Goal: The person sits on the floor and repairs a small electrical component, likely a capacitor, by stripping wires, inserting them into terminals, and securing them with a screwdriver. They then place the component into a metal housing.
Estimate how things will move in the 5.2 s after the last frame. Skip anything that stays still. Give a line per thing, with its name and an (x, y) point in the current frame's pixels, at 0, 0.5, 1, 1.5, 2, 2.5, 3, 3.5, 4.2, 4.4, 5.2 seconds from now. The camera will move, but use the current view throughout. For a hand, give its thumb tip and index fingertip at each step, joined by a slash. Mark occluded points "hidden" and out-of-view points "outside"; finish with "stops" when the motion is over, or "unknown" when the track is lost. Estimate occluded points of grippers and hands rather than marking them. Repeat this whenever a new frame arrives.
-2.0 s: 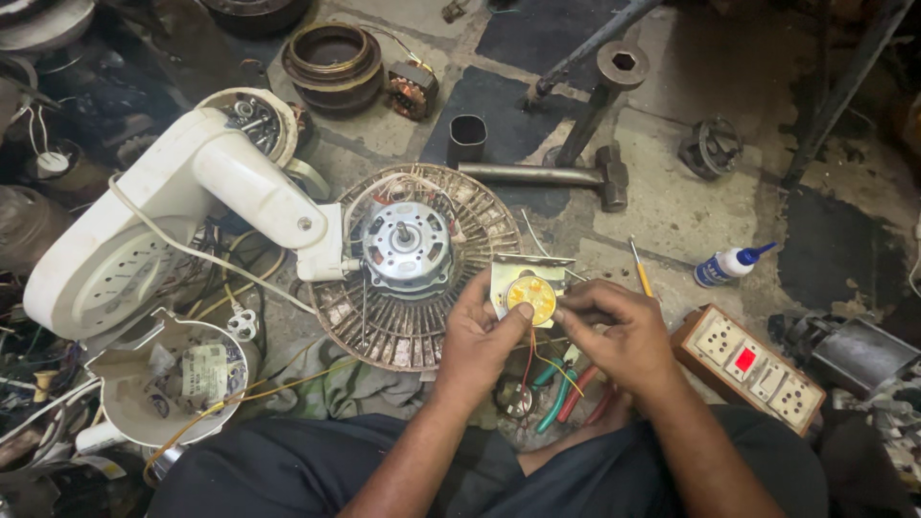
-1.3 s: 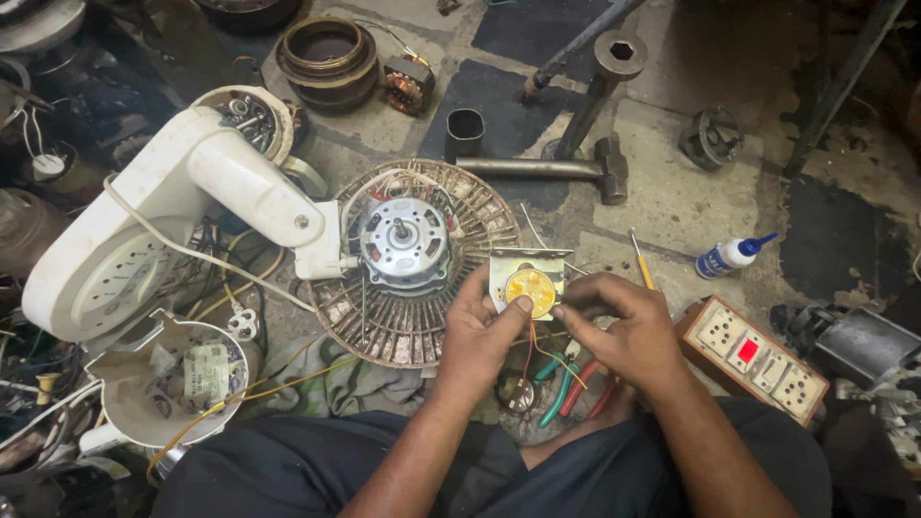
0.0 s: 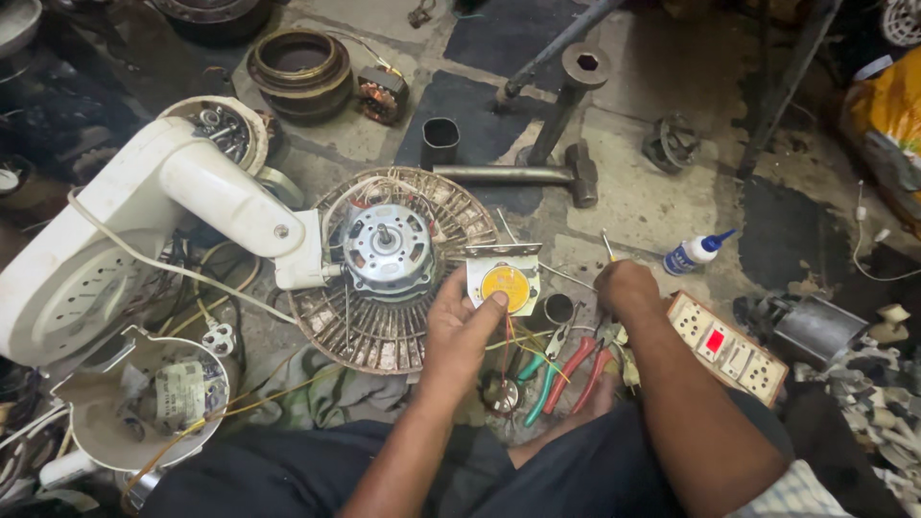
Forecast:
yellow-labelled motor on metal bracket: (504, 285) (510, 288) (532, 302) (528, 291) (515, 285) (530, 288) (520, 291) (519, 293) (522, 296) stops
small green-handled screwdriver: hidden hidden hidden outside outside outside (634, 331) (614, 315) (594, 317) stops
left hand: (502, 296)/(492, 260) (506, 300)/(493, 272) (535, 313)/(518, 278) (523, 302)/(513, 278) (501, 292)/(508, 289) (519, 298)/(510, 267) (513, 297)/(506, 271) (514, 298)/(509, 271) (519, 301)/(512, 272) stops
right hand: (599, 286)/(599, 287) (595, 272)/(600, 265) (551, 298)/(552, 281) (705, 301)/(715, 287) (520, 392)/(530, 366) outside/(523, 515) (641, 338)/(658, 293) (625, 316)/(640, 276) (594, 322)/(606, 256) (587, 323)/(599, 259) (594, 334)/(614, 270)

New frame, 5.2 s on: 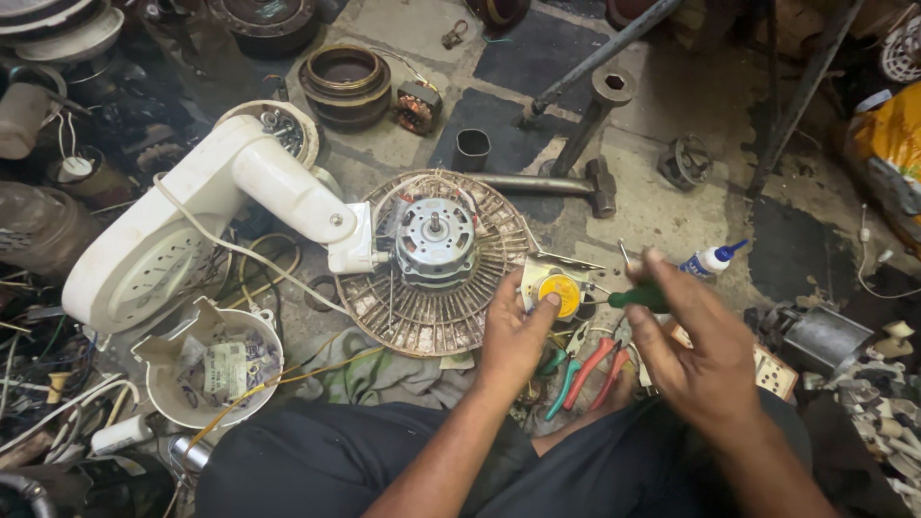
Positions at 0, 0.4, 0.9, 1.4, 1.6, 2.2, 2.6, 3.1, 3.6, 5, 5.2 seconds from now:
yellow-labelled motor on metal bracket: (557, 294) (558, 293) (570, 294) (574, 298) (572, 298) (573, 299) (555, 280) (552, 267) (427, 217) (463, 213) (476, 220)
small green-handled screwdriver: (630, 298) (632, 290) (665, 330) hidden hidden hidden (628, 329) (644, 335) (582, 347) (544, 402) (553, 427)
left hand: (553, 296)/(540, 266) (554, 295)/(545, 271) (554, 294)/(555, 279) (525, 301)/(551, 278) (541, 305)/(554, 278) (541, 302)/(554, 279) (524, 295)/(540, 274) (521, 280)/(538, 263) (382, 224)/(392, 180) (416, 222)/(427, 184) (433, 222)/(444, 185)
right hand: (627, 314)/(647, 256) (633, 310)/(653, 246) (632, 322)/(644, 301) (576, 335)/(593, 273) (573, 335)/(590, 276) (569, 335)/(589, 273) (595, 318)/(616, 291) (615, 320)/(622, 304) (585, 370)/(573, 344) (546, 424)/(536, 390) (552, 440)/(535, 408)

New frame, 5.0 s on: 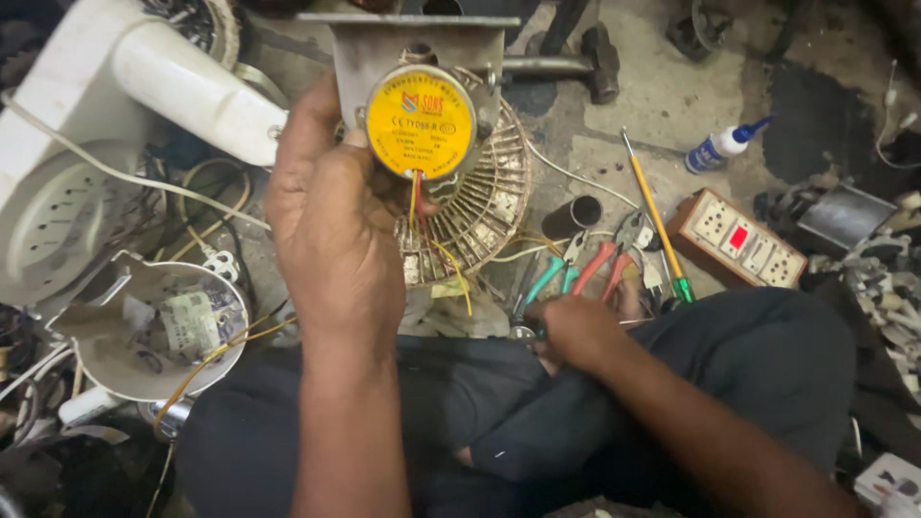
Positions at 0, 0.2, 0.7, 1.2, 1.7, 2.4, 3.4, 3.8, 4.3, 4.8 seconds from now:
yellow-labelled motor on metal bracket: (420, 118) (439, 128) (450, 143) (449, 153) (449, 154) (452, 166) (583, 210) (567, 196) (564, 194) (558, 195)
small green-handled screwdriver: (537, 328) (548, 353) hidden hidden hidden hidden (654, 228) (602, 218) (595, 218) (582, 220)
teal-handled cutting pliers: (555, 275) (555, 275) (555, 275) (580, 281) (588, 291) stops
left hand: (352, 137)/(363, 77) (377, 135)/(388, 77) (390, 148)/(401, 92) (385, 155)/(393, 90) (387, 151)/(394, 95) (391, 164)/(403, 107) (544, 214)/(545, 187) (542, 219)/(538, 188) stops
right hand: (541, 349)/(528, 315) (547, 364)/(528, 334) (569, 302)/(551, 272) (587, 303)/(599, 286) (542, 300)/(515, 279) (499, 307)/(489, 289) (595, 225)/(601, 207) (556, 213)/(558, 198) (555, 211)/(560, 189) (544, 213)/(561, 194)

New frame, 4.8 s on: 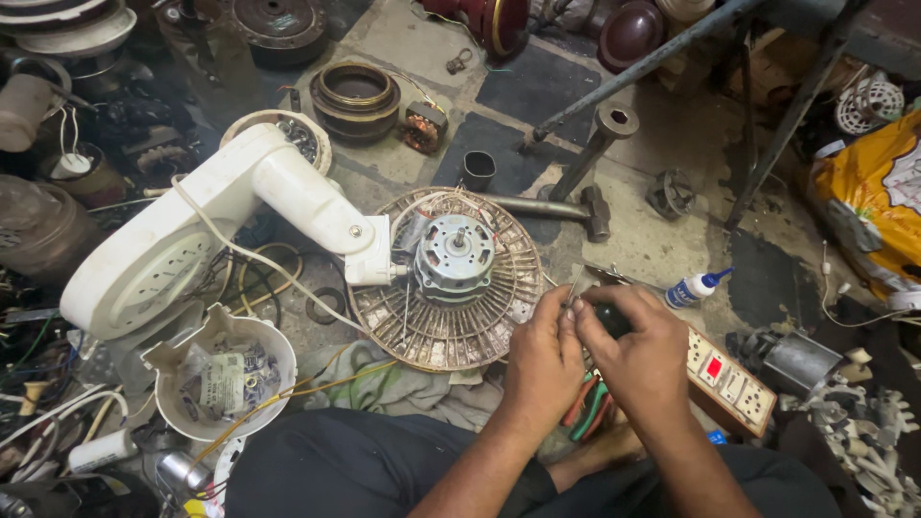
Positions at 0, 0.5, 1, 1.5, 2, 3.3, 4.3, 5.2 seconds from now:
yellow-labelled motor on metal bracket: (589, 296) (589, 295) (590, 312) (598, 320) (598, 317) (578, 302) (577, 323) (583, 332)
small green-handled screwdriver: (609, 317) (609, 316) (747, 334) (693, 322) (666, 317) (647, 348) (620, 376) (631, 379)
left hand: (570, 315)/(569, 290) (569, 315)/(568, 288) (561, 312)/(561, 295) (569, 318)/(574, 303) (569, 316)/(573, 305) (562, 307)/(561, 279) (571, 337)/(553, 299) (574, 349)/(557, 308)
right hand: (579, 308)/(592, 295) (579, 308)/(588, 294) (789, 290)/(767, 292) (696, 334)/(729, 309) (666, 331)/(685, 306) (622, 349)/(644, 329) (601, 375)/(605, 355) (624, 363)/(612, 364)

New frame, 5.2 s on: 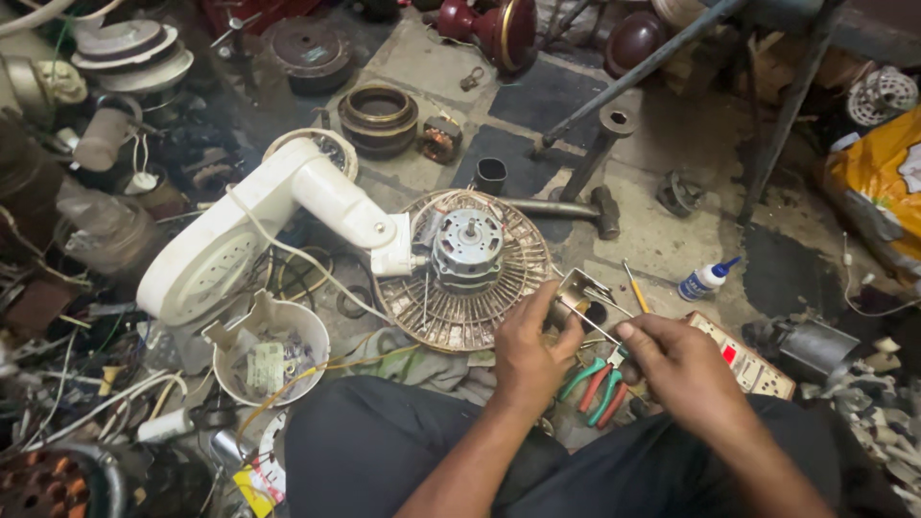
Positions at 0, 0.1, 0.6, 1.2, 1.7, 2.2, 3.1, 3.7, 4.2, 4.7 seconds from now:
yellow-labelled motor on metal bracket: (578, 302) (580, 300) (581, 295) (586, 296) (588, 295) (625, 298) (622, 303) (611, 293) (550, 287) (550, 290)
small green-handled screwdriver: (627, 350) (624, 347) (623, 342) (629, 354) (632, 355) (690, 392) (682, 324) (669, 304) (655, 340) (647, 335)
left hand: (572, 318)/(555, 281) (573, 315)/(556, 278) (576, 311)/(560, 274) (585, 313)/(571, 273) (584, 316)/(573, 274) (615, 345)/(625, 332) (603, 325)/(609, 301) (597, 328)/(588, 267) (559, 284)/(552, 267) (562, 286)/(555, 262)
right hand: (620, 334)/(611, 338) (608, 349)/(607, 334) (618, 333)/(614, 333) (630, 332)/(614, 336) (627, 328)/(614, 346) (700, 359)/(667, 364) (639, 324)/(652, 292) (641, 300)/(637, 298) (641, 351)/(638, 318) (631, 346)/(624, 309)

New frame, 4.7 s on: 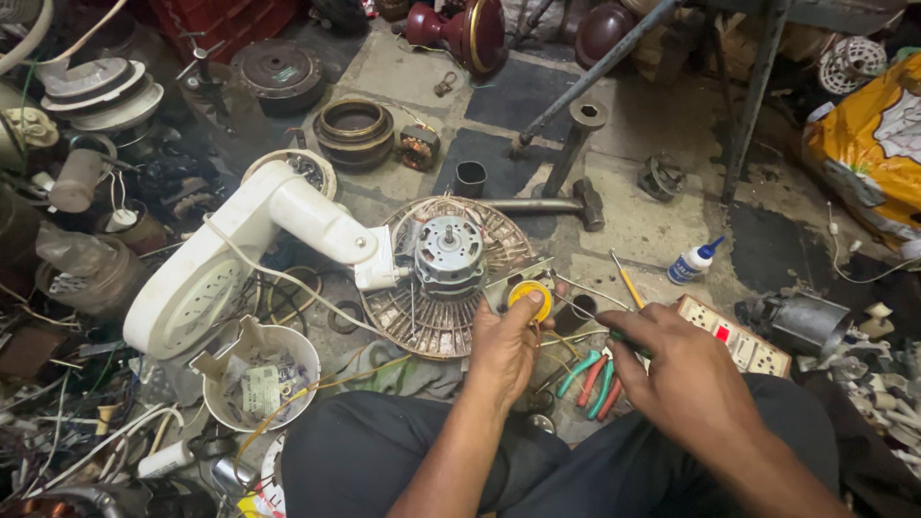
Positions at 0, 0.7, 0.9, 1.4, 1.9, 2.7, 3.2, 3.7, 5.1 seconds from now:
yellow-labelled motor on metal bracket: (527, 298) (550, 295) (549, 296) (554, 303) (549, 301) (556, 304) (536, 294) (549, 299) (531, 295)
small green-handled screwdriver: (625, 337) (615, 338) (624, 352) (639, 371) (606, 340) (609, 339) (585, 348) (629, 355) (615, 323)
left hand: (538, 294)/(530, 270) (564, 311)/(552, 271) (563, 313)/(550, 272) (565, 318)/(553, 277) (559, 320)/(549, 282) (551, 328)/(539, 290) (597, 293)/(584, 249) (543, 325)/(524, 278) (526, 285)/(547, 272)
right hand: (610, 349)/(601, 312) (607, 340)/(603, 335) (617, 328)/(607, 346) (614, 339)/(607, 344) (607, 354)/(608, 337) (607, 355)/(603, 338) (590, 351)/(579, 352) (601, 335)/(580, 331) (618, 355)/(614, 317)

